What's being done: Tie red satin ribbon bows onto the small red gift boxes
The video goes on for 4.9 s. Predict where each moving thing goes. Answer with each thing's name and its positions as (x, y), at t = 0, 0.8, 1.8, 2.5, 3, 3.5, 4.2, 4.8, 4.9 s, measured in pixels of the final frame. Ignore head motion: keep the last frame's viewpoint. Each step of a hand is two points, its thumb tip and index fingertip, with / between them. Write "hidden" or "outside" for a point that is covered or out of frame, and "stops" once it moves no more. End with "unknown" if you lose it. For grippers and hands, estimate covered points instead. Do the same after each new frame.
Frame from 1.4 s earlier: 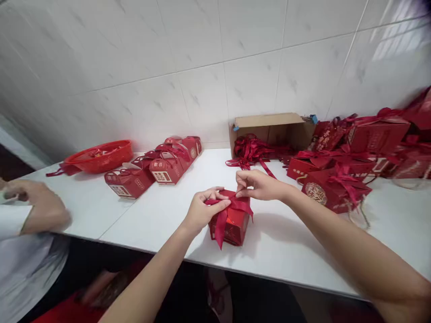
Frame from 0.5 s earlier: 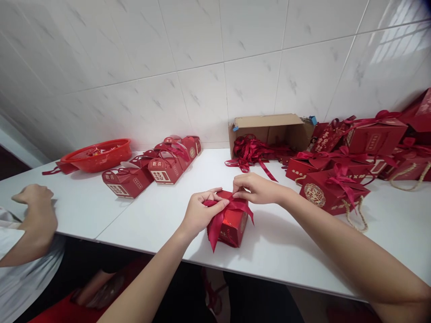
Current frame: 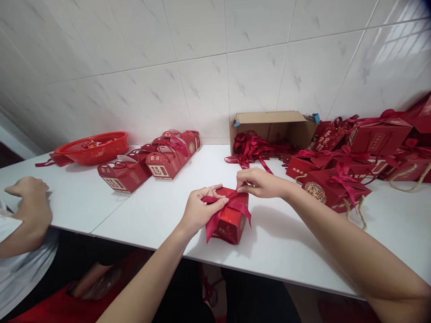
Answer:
small red gift box with tied bow and round gold emblem: (228, 218) (225, 219) (224, 222) (275, 154) stops
small red gift box with arched flaps and double-happiness label: (164, 163) (164, 163) (164, 163) (164, 163) (164, 164) (226, 206) (258, 220) (252, 217) (251, 216)
left hand: (228, 200)/(213, 207) (225, 199)/(218, 207) (194, 180)/(204, 181) (175, 165)/(153, 156) (171, 163)/(158, 156) (218, 214)/(222, 197) (248, 217)/(244, 206) (241, 218)/(238, 205) (243, 220)/(238, 203)
right hand: (240, 190)/(244, 195) (238, 194)/(239, 197) (231, 192)/(225, 181) (239, 202)/(238, 198) (240, 209)/(231, 193) unknown

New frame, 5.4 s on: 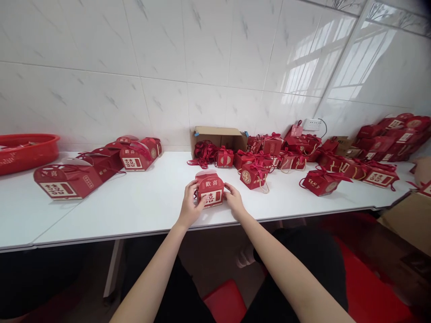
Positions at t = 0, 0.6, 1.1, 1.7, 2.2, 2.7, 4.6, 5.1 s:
small red gift box with arched flaps and double-happiness label: (210, 190) (210, 190) (210, 189) (208, 187) (210, 184) (211, 183) (208, 190) (198, 187)
red satin ribbon strip: hidden hidden hidden hidden (205, 167) (217, 156) (257, 144) (229, 168)
left hand: (206, 197)/(202, 184) (206, 197)/(203, 185) (206, 197)/(203, 186) (203, 199)/(201, 186) (205, 199)/(201, 187) (209, 161)/(205, 152) (195, 177)/(198, 175) (182, 177)/(187, 171)
right hand: (225, 194)/(223, 182) (225, 192)/(223, 183) (233, 173)/(228, 171) (211, 167)/(212, 165) (208, 167)/(207, 169) (209, 139)/(211, 145) (249, 130)/(247, 128) (224, 166)/(219, 167)

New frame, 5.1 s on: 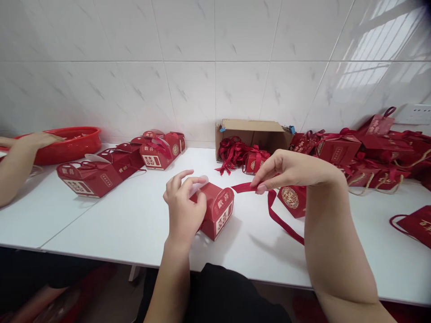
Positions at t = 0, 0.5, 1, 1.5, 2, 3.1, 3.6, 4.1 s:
red satin ribbon strip: (271, 197) (263, 204) (262, 203) (257, 206) (253, 212) (247, 223) (231, 213) (248, 203)
left hand: (194, 193)/(202, 184) (210, 192)/(221, 191) (212, 195)/(222, 194) (214, 197)/(223, 194) (214, 196)/(220, 194) (212, 194)/(218, 195) (205, 185)/(201, 177) (196, 189)/(196, 186)
right hand: (261, 191)/(251, 190) (258, 202)/(243, 197) (255, 200)/(240, 195) (247, 203)/(236, 198) (241, 211)/(232, 204) (239, 209)/(230, 206) (220, 182)/(224, 186) (244, 156)/(248, 174)

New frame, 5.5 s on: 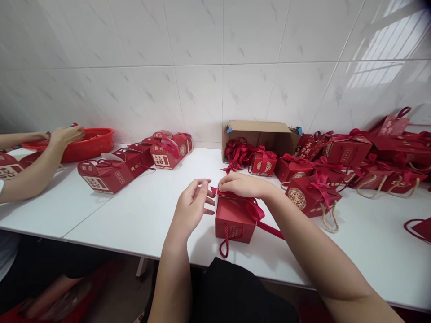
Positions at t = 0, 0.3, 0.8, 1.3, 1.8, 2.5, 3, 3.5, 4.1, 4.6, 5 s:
red satin ribbon strip: (251, 207) (234, 206) (231, 191) (238, 194) (236, 190) (235, 192) (240, 198) (243, 206) (241, 208) (242, 186) (240, 180)
left hand: (212, 184)/(214, 185) (214, 191)/(209, 197) (190, 188)/(191, 190) (212, 189)/(201, 202) (213, 224)/(216, 228) (192, 194)/(197, 191) (193, 152)/(199, 154) (232, 126)/(228, 127) (226, 127)/(226, 128) (256, 162)/(240, 153) (238, 165)/(237, 156)
right hand: (222, 190)/(224, 197) (221, 184)/(226, 191) (259, 191)/(261, 194) (278, 196)/(285, 209) (263, 226)/(258, 223) (278, 202)/(278, 204) (299, 167)/(290, 173) (277, 134)/(268, 141) (285, 129)/(271, 133) (255, 157)/(245, 161) (255, 174)/(238, 175)

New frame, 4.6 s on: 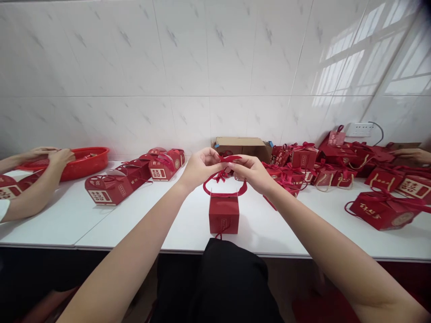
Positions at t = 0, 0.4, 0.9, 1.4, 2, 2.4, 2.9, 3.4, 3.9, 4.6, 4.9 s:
small red gift box with arched flaps and double-happiness label: (224, 214) (224, 214) (224, 214) (225, 213) (226, 213) (224, 221) (215, 223) (214, 222) (214, 222) (211, 222) (210, 221)
red satin ribbon strip: (224, 179) (223, 178) (222, 183) (223, 200) (223, 201) (220, 207) (212, 209) (212, 210) (212, 209) (209, 208) (209, 208)
left hand: (230, 165)/(222, 161) (221, 168)/(221, 163) (193, 174)/(192, 169) (177, 208)/(181, 206) (222, 203)/(221, 198) (216, 212)/(218, 204) (208, 215)/(210, 205) (207, 215)/(198, 201) (207, 213)/(199, 213) (203, 206)/(189, 213) (201, 206)/(186, 212)
right hand: (229, 162)/(225, 165) (232, 173)/(223, 175) (258, 176)/(265, 187) (271, 204)/(277, 211) (229, 191)/(227, 188) (223, 217)/(218, 202) (213, 218)/(211, 204) (217, 212)/(225, 204) (216, 207)/(227, 203) (220, 211)/(228, 211) (221, 209)/(229, 211)

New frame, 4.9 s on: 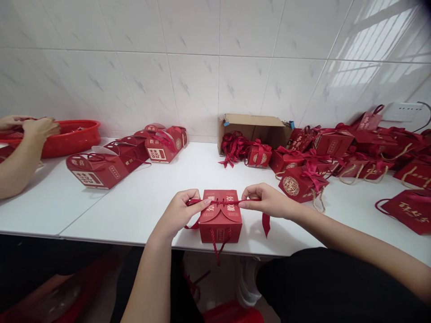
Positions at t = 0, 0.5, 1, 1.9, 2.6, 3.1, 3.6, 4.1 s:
small red gift box with arched flaps and double-happiness label: (220, 217) (223, 218) (222, 221) (224, 226) (222, 224) (222, 223) (221, 222) (216, 221)
red satin ribbon strip: (220, 203) (223, 204) (222, 206) (225, 196) (215, 203) (223, 185) (221, 191) (215, 193)
left hand: (210, 200)/(190, 207) (212, 204)/(192, 208) (209, 204)/(201, 198) (215, 191)/(210, 187) (202, 201)/(191, 210) (223, 179)/(223, 173) (217, 194)/(215, 198) (217, 195)/(214, 190)
right hand: (238, 207)/(245, 207) (238, 189)/(246, 222) (242, 193)/(246, 206) (222, 200)/(220, 202) (222, 196)/(223, 197) (220, 195)/(224, 207) (220, 189)/(231, 186) (216, 189)/(220, 191)

